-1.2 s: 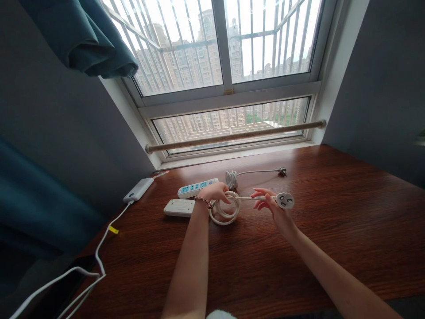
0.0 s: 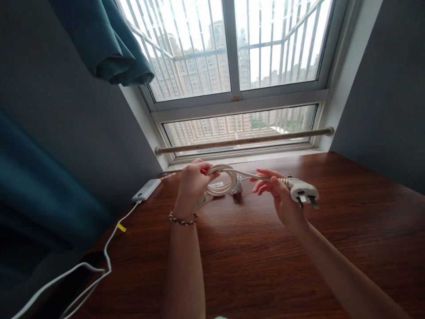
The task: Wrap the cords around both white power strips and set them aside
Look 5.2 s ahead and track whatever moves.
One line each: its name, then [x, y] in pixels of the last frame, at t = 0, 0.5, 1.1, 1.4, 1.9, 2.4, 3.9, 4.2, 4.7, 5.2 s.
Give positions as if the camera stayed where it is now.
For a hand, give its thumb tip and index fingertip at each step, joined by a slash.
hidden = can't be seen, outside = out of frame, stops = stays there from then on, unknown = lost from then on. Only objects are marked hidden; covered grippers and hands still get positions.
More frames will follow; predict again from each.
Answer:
white power strip with thick cord: [203, 200] [216, 206] [216, 209] [221, 212] [226, 206] [227, 202] [226, 204] [221, 204] [219, 203] [228, 205]
left hand: [219, 171]/[217, 171] [207, 159]/[201, 160] [207, 156]/[208, 161] [225, 157]/[224, 161] [222, 155]/[222, 161] [218, 155]/[218, 161] [214, 154]/[216, 161] [204, 153]/[207, 159] [200, 151]/[204, 159] [236, 193]/[240, 178]
right hand: [271, 178]/[258, 172] [257, 154]/[245, 152] [250, 177]/[238, 180] [241, 170]/[234, 172] [242, 178]/[246, 151] [276, 173]/[276, 147] [252, 176]/[255, 176] [254, 178]/[260, 176] [240, 176]/[244, 180] [268, 145]/[268, 154]

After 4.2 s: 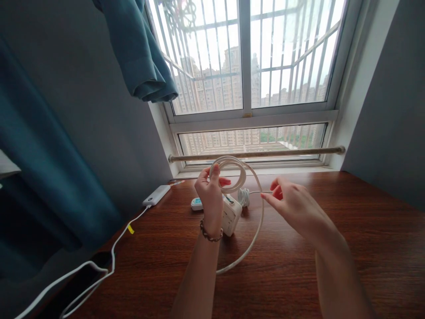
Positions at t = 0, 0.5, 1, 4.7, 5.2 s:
white power strip with thick cord: [230, 215] [228, 214] [238, 215] hidden [251, 180]
left hand: [218, 165]/[220, 170] [215, 163]/[217, 170] [246, 205]/[250, 190] unknown
right hand: [263, 191]/[269, 190] [249, 189]/[253, 193] [278, 162]/[278, 170] [332, 290]/[319, 251] [268, 170]/[267, 170]

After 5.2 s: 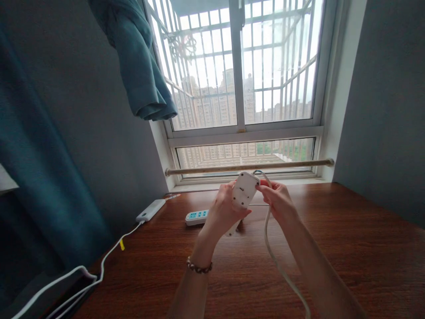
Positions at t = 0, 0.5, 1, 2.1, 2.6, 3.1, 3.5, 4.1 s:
white power strip with thick cord: [242, 195] [265, 195] [207, 170] [254, 192] [230, 185] [245, 210] [266, 253] [240, 180]
left hand: [249, 211]/[240, 182] [261, 219]/[265, 221] [217, 182]/[210, 186] [245, 212]/[235, 187] [221, 197]/[215, 180] [230, 218]/[233, 198] [243, 251]/[253, 217] [238, 197]/[224, 184]
right hand: [257, 185]/[256, 185] [288, 169]/[283, 176] [254, 228]/[252, 227] [255, 192]/[251, 202] [267, 217]/[273, 226] [265, 217]/[268, 229] [260, 218]/[255, 218] [253, 223]/[254, 217]

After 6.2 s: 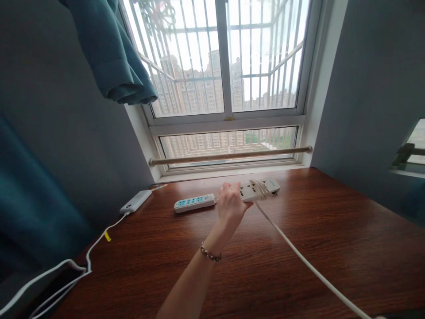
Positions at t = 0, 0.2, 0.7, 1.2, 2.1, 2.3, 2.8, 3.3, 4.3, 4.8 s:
white power strip with thick cord: [256, 191] [256, 196] [281, 197] [226, 160] [245, 201] [272, 230] [223, 150] [229, 165] [253, 179] [265, 180]
left hand: [251, 203]/[241, 187] [247, 208]/[244, 187] [256, 217]/[251, 181] [226, 177]/[208, 163] [245, 215]/[247, 193] [249, 235]/[253, 216] [209, 177]/[221, 168] [220, 174]/[224, 178] [245, 195]/[241, 178] [255, 206]/[267, 190]

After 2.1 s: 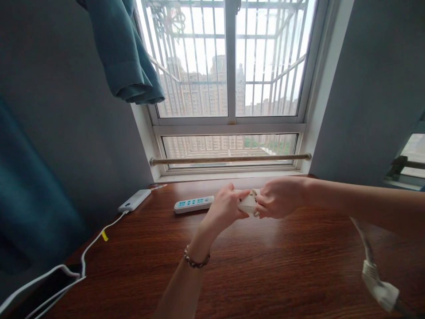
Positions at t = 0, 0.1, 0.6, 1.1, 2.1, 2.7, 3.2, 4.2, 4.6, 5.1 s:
white power strip with thick cord: [250, 204] [276, 233] [231, 154] [234, 169] [257, 183] [268, 184] [270, 190] [263, 207] [263, 207] [258, 203]
left hand: [249, 217]/[251, 196] [254, 238]/[258, 219] [220, 179]/[228, 171] [226, 176]/[229, 180] [249, 199]/[245, 181] [258, 210]/[270, 194] [266, 209]/[260, 204] [268, 222]/[262, 218] [269, 230]/[254, 210] [268, 226]/[250, 208]
right hand: [262, 212]/[266, 212] [259, 225]/[256, 215] [247, 185]/[258, 192] [262, 188]/[266, 197] [256, 188]/[260, 199] [265, 183]/[264, 195] [260, 203]/[259, 208] [271, 211]/[266, 216] [273, 210]/[272, 213] unknown

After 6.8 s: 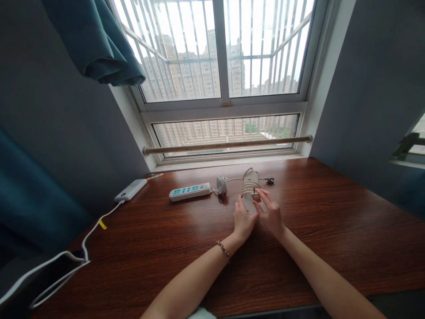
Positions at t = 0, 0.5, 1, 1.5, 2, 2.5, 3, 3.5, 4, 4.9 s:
white power strip with thick cord: [250, 190] [247, 186] [251, 187] [255, 186] [257, 191] [259, 188] [299, 178] [366, 197] [372, 198] [378, 203]
right hand: [258, 201]/[255, 191] [254, 206]/[250, 197] [253, 205]/[253, 196] [254, 201]/[263, 191] [257, 197]/[267, 186] [255, 200]/[254, 195] [308, 196]/[320, 179] [394, 221]/[388, 198] [396, 218]/[392, 200] [397, 219]/[416, 205]

